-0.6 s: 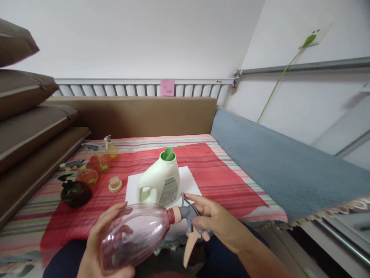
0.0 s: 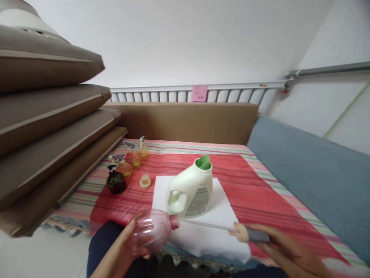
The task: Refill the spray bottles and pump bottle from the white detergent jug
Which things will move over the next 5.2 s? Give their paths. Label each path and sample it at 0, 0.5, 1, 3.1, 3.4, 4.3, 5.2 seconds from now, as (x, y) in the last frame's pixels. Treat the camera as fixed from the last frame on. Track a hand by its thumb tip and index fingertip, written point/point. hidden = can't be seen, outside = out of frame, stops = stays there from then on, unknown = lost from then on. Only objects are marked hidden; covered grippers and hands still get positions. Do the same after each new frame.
white detergent jug: (192, 189) (192, 189) (192, 189) (204, 191) (225, 202) (259, 229) (247, 215)
clear pink spray bottle: (152, 230) (89, 232) (111, 232) hidden (168, 211) (178, 199) (180, 201)
grey and peach trigger spray head: (251, 235) (163, 230) (144, 199) stops
left hand: (132, 217)/(144, 210) (69, 241)/(92, 218) (101, 234)/(114, 222) unknown
right hand: (257, 240)/(245, 228) (160, 227)/(162, 214) (138, 217)/(141, 213) (200, 183)/(196, 186) (226, 190)/(232, 202) (254, 216)/(255, 209) (239, 204)/(238, 195)

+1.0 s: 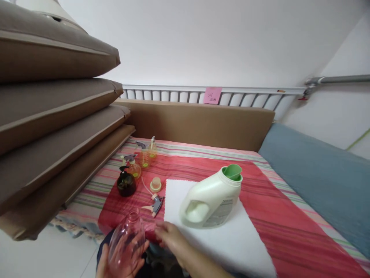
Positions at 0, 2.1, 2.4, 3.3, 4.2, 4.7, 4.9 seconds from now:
white detergent jug: (213, 200) (230, 203) (255, 218) (299, 253) (281, 235) stops
clear pink spray bottle: (127, 243) hidden (189, 222) (197, 209) (199, 210) stops
right hand: (155, 227)/(156, 221) (229, 195)/(221, 196) (262, 206)/(269, 220) (299, 240)/(297, 231) (278, 223)/(273, 212) stops

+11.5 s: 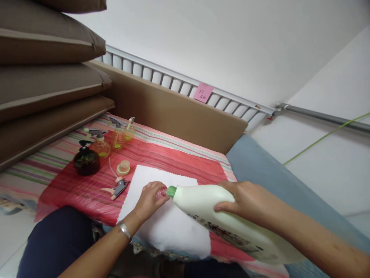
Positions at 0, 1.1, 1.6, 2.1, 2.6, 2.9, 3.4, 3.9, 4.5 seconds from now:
white detergent jug: (227, 219) (226, 218) (225, 219) (222, 223) (213, 208) (203, 184) (199, 182) stops
clear pink spray bottle: (160, 195) (160, 195) (160, 195) (159, 195) (154, 193) (153, 192) (148, 195) (142, 197) (142, 199)
translucent yellowish jug cap: (123, 168) (123, 168) (123, 168) (123, 168) (123, 168) (123, 168) (123, 168) (123, 168) (138, 162)
left hand: (169, 197)/(167, 190) (169, 197)/(167, 189) (169, 197)/(167, 190) (166, 201)/(166, 188) (157, 203)/(158, 183) (157, 200)/(155, 181) unknown
right hand: (217, 204)/(222, 197) (216, 204)/(221, 197) (216, 205)/(220, 196) (215, 208)/(216, 198) (224, 203)/(226, 205) (209, 190)/(213, 198) (219, 199)/(220, 193) (135, 174)/(134, 166) (136, 165)/(136, 156)

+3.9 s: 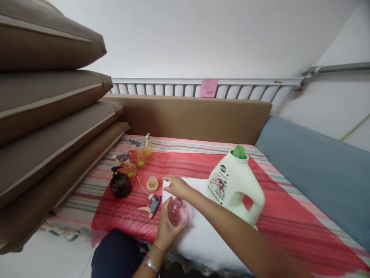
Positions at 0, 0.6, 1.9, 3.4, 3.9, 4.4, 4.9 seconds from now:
grey and peach trigger spray head: (153, 205) (153, 205) (153, 205) (160, 181) (228, 192) (200, 188) (182, 195)
translucent yellowish jug cap: (152, 184) (165, 176) (183, 203) (156, 185) stops
right hand: (165, 189)/(162, 181) (165, 180)/(162, 172) (184, 204)/(175, 195) (157, 196)/(154, 187) (237, 187)/(226, 189) (200, 179)/(198, 192) (180, 187)/(182, 195)

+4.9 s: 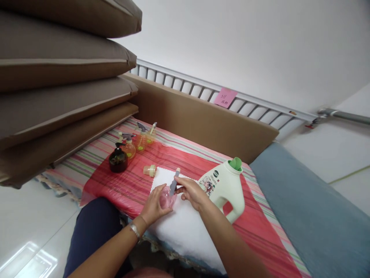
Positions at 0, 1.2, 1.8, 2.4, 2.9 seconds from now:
left hand: (171, 208)/(166, 185) (171, 207)/(166, 185) (170, 208)/(166, 185) (171, 207)/(165, 185) (169, 195)/(168, 180)
right hand: (175, 176)/(175, 183) (175, 193)/(173, 183) (174, 187)/(174, 187) stops

